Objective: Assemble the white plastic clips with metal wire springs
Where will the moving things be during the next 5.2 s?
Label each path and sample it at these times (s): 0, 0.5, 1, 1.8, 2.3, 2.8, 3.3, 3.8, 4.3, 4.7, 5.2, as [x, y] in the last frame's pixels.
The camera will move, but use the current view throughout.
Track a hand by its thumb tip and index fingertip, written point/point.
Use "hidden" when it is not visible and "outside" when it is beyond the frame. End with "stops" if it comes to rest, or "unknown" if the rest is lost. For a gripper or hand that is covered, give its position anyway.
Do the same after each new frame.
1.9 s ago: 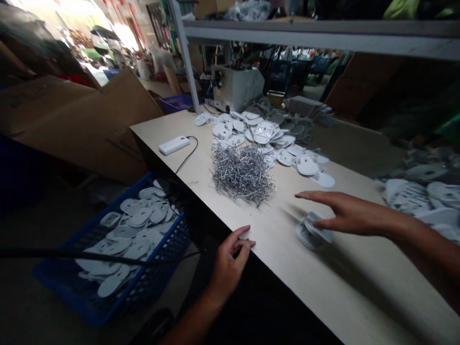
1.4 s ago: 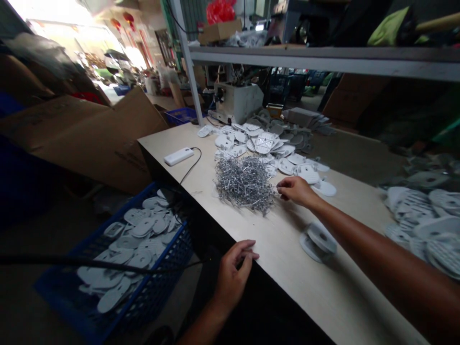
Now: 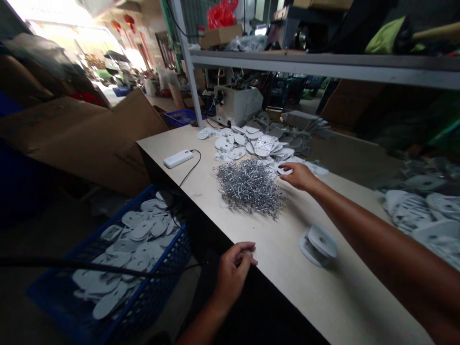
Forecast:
metal wire spring: hidden hidden hidden hidden [226, 157] [222, 139] [297, 179] [318, 226] [324, 214] [316, 260] [308, 251]
left hand: [253, 252]/[254, 246] [253, 240]/[254, 231] [243, 241]/[245, 233] [223, 239]/[228, 239] unknown
right hand: [281, 176]/[278, 168] [269, 184]/[269, 187] [270, 183]/[271, 182] [242, 157]/[240, 155] [218, 158]/[221, 155] [220, 138]/[219, 137] [288, 175]/[290, 171] [316, 225]/[316, 221] [320, 213]/[320, 210] [319, 257]/[321, 255] [315, 250]/[317, 248]

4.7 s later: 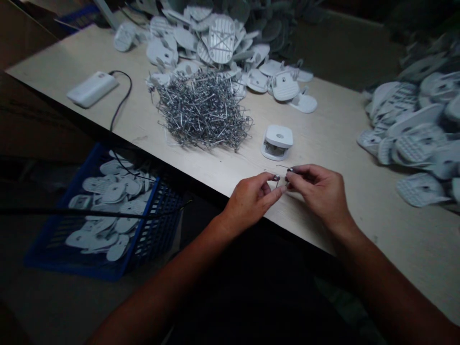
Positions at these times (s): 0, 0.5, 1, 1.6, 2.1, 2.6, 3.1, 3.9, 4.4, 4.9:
white plastic clip: [277, 142] [277, 142] [277, 142] [277, 142] [277, 142] [280, 143] [280, 154] [279, 164] stops
metal wire spring: [282, 177] [276, 171] [273, 163] [271, 163] [271, 165] [273, 165] [280, 176] [281, 183] hidden hidden
left hand: [285, 191]/[281, 185] [270, 168]/[266, 179] [268, 161]/[262, 171] [268, 159]/[260, 169] [267, 160]/[265, 153] [269, 161]/[269, 157] [275, 174]/[270, 171] [273, 185]/[276, 153] [269, 184]/[279, 163] [273, 176]/[278, 162]
right hand: [286, 173]/[289, 171] [282, 168]/[286, 166] [281, 161]/[285, 162] [279, 159]/[284, 162] [280, 160]/[284, 163] [281, 160]/[285, 163] [287, 172]/[293, 173] [289, 177]/[292, 180] unknown

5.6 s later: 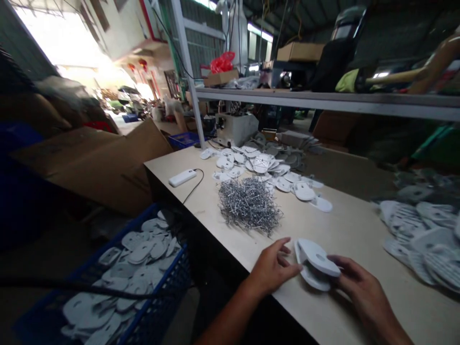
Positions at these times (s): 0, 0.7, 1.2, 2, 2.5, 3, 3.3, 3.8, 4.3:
white plastic clip: [316, 264] [288, 253] [294, 256] [289, 235] [258, 244] hidden hidden hidden hidden
left hand: [305, 271]/[292, 240] [296, 276]/[292, 256] [301, 276]/[292, 255] [296, 249]/[289, 247] [239, 247]/[264, 251] [200, 251]/[220, 241] [229, 265]/[243, 259] [238, 281]/[247, 276] [238, 292]/[242, 286]
right hand: [332, 270]/[329, 258] [318, 260]/[305, 238] [320, 276]/[298, 261] [317, 240]/[309, 243] [313, 243]/[311, 243] [310, 244]/[312, 244] [308, 246]/[313, 243] [299, 238]/[302, 235] [283, 213]/[287, 216]

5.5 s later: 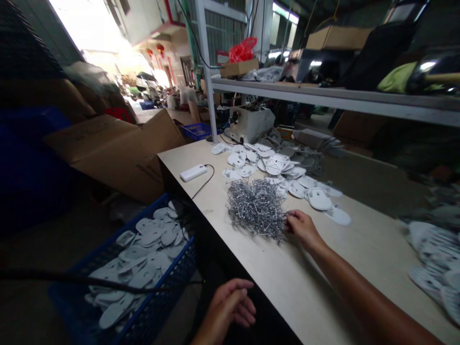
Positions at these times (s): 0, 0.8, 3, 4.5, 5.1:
white oval clip half: [339, 217] [339, 217] hidden [332, 209] [336, 242]
white clip half with hole: [319, 200] [319, 200] [319, 200] [319, 200] [325, 226]
blue plastic basket: [131, 271] [131, 271] hidden [199, 294] [199, 294]
left hand: [248, 287]/[252, 288] [243, 279]/[248, 280] unknown
right hand: [285, 218]/[285, 217] [282, 206]/[284, 203] unknown

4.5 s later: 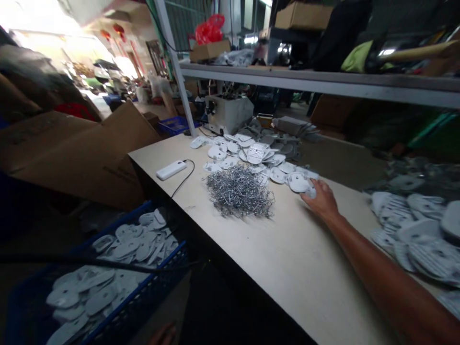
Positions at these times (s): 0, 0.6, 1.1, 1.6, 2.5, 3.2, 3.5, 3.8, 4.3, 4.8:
white oval clip half: [310, 191] [315, 220] [315, 227] [315, 227] [315, 227] [315, 227] [315, 227] [315, 227] [315, 227] hidden
white clip half with hole: [298, 183] [305, 207] [302, 207] [302, 207] [302, 207] [302, 207] [302, 207] [302, 207] [302, 207] [296, 211]
ribbed white clip piece: hidden hidden hidden [405, 252] [394, 268] stops
right hand: [303, 193]/[311, 179] [312, 223]/[312, 210] [344, 227]/[349, 212] [397, 239]/[420, 234] outside outside outside outside [317, 241]/[326, 221] [286, 218]/[289, 208]

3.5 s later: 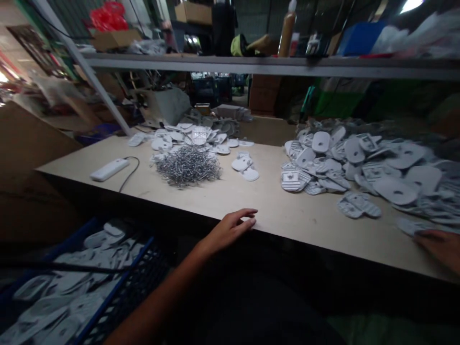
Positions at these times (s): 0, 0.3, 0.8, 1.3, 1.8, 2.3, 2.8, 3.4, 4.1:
white oval clip half: [250, 174] [250, 174] [250, 174] hidden hidden hidden [251, 174] [261, 179] [229, 207]
white clip half with hole: [240, 165] [240, 165] [240, 165] [234, 166] [233, 166] [231, 165] [239, 163] [245, 174] [245, 175]
flat white clip half: [413, 226] [389, 214] [365, 218] hidden hidden hidden hidden hidden hidden
left hand: [256, 220]/[259, 212] [249, 221]/[252, 214] [237, 233]/[242, 225] [217, 230]/[224, 227] [219, 233]/[226, 231] [212, 231]/[220, 229] [216, 225]/[224, 224] [225, 219]/[232, 217] [225, 193]/[234, 192]
right hand: [414, 237]/[422, 237] [382, 208]/[387, 211] [252, 181]/[256, 167] [227, 173]/[229, 166] [218, 164]/[221, 166] [226, 160]/[229, 162] [240, 173]/[253, 164] [252, 181]/[263, 171] [223, 213]/[228, 195]

